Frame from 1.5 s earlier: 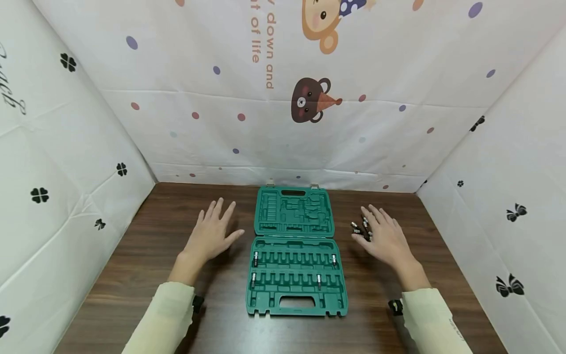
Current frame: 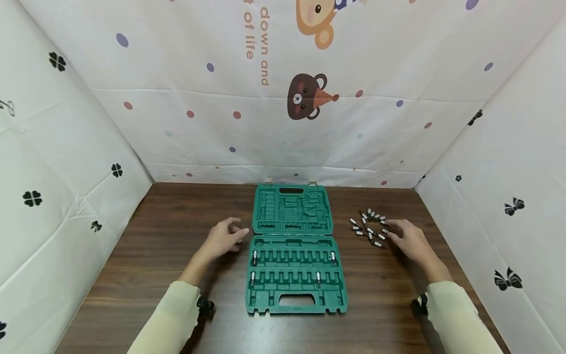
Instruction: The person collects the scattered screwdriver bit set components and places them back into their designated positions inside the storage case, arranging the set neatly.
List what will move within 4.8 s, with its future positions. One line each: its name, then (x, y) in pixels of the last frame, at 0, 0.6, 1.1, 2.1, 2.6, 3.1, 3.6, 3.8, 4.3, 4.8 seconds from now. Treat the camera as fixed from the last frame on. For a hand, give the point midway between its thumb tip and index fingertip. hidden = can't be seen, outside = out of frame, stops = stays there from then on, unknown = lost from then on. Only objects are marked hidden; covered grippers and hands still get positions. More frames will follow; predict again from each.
silver and black screwdriver bit socket: (386, 232) (386, 232) (387, 232) (388, 228) (385, 223) (370, 215) (350, 222) (342, 224) (322, 229) (300, 237)
left hand: (245, 226) (253, 237) stops
right hand: (391, 229) (392, 232) (389, 233) (392, 230) (388, 224) (372, 218) (354, 220) (346, 222) (324, 227) (302, 234)

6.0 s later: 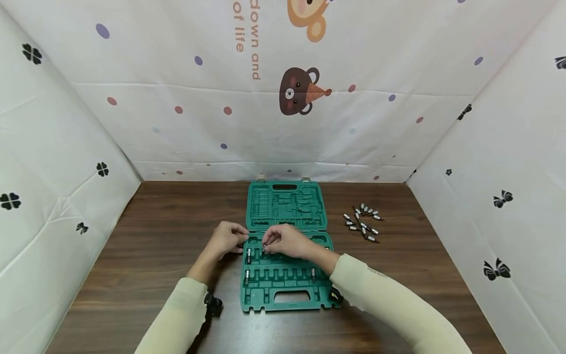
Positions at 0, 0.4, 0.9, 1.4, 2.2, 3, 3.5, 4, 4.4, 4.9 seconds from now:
right hand: (265, 249) (258, 252) (255, 254) (254, 253) (254, 250) (258, 248) (275, 236) (301, 228) (326, 224) (351, 224)

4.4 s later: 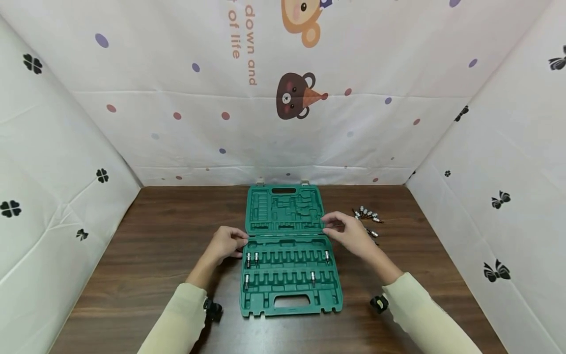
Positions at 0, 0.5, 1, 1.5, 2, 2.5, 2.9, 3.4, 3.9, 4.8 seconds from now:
silver and black screwdriver bit socket: (374, 242) (373, 241) (372, 240) (370, 240) (370, 241) (368, 237) (362, 232) (346, 236) (325, 237) (287, 248)
right hand: (325, 227) (350, 227) (368, 233) (372, 241) (374, 243) (372, 240) (365, 234) (349, 233) (327, 234) (288, 247)

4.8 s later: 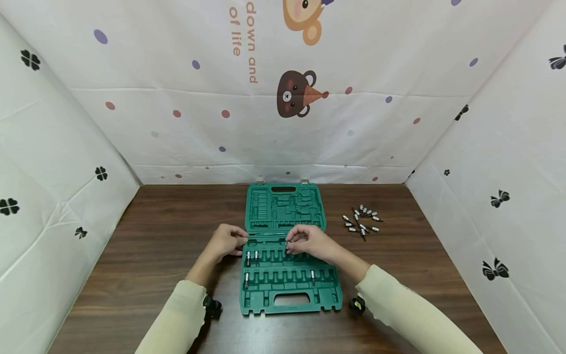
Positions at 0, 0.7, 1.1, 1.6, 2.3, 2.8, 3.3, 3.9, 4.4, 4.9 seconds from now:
silver and black screwdriver bit socket: (287, 247) (271, 251) (266, 253) stops
right hand: (288, 246) (271, 253) (264, 256) (263, 255) (261, 253) (262, 252) (261, 251) (261, 251) (262, 251) (274, 245)

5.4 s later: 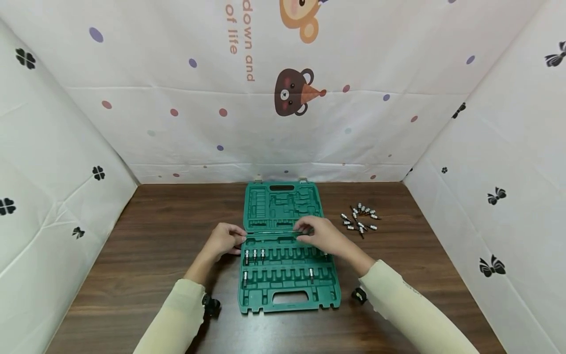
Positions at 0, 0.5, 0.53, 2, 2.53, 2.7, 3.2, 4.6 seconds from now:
silver and black screwdriver bit socket: (373, 227) (373, 227) (373, 227) (373, 227) (372, 228) (372, 227) (370, 227) (320, 227)
right hand: (297, 236) (329, 225) (331, 225) (375, 226) (376, 230) (376, 230) (374, 228) (320, 231)

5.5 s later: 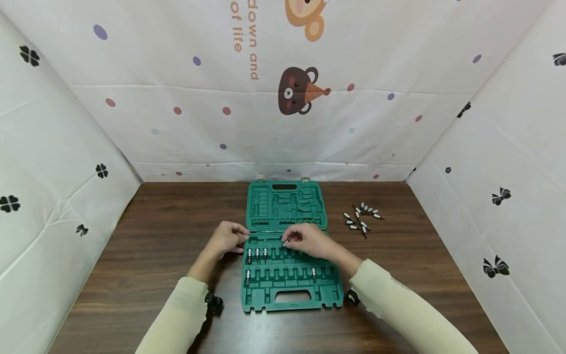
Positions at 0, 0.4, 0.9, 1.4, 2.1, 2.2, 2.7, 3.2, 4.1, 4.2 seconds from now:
silver and black screwdriver bit socket: (286, 243) (278, 247) (273, 251) stops
right hand: (285, 246) (278, 250) (273, 253) (271, 254) (270, 250) (270, 250) (269, 249) (273, 248) (308, 232) (313, 229)

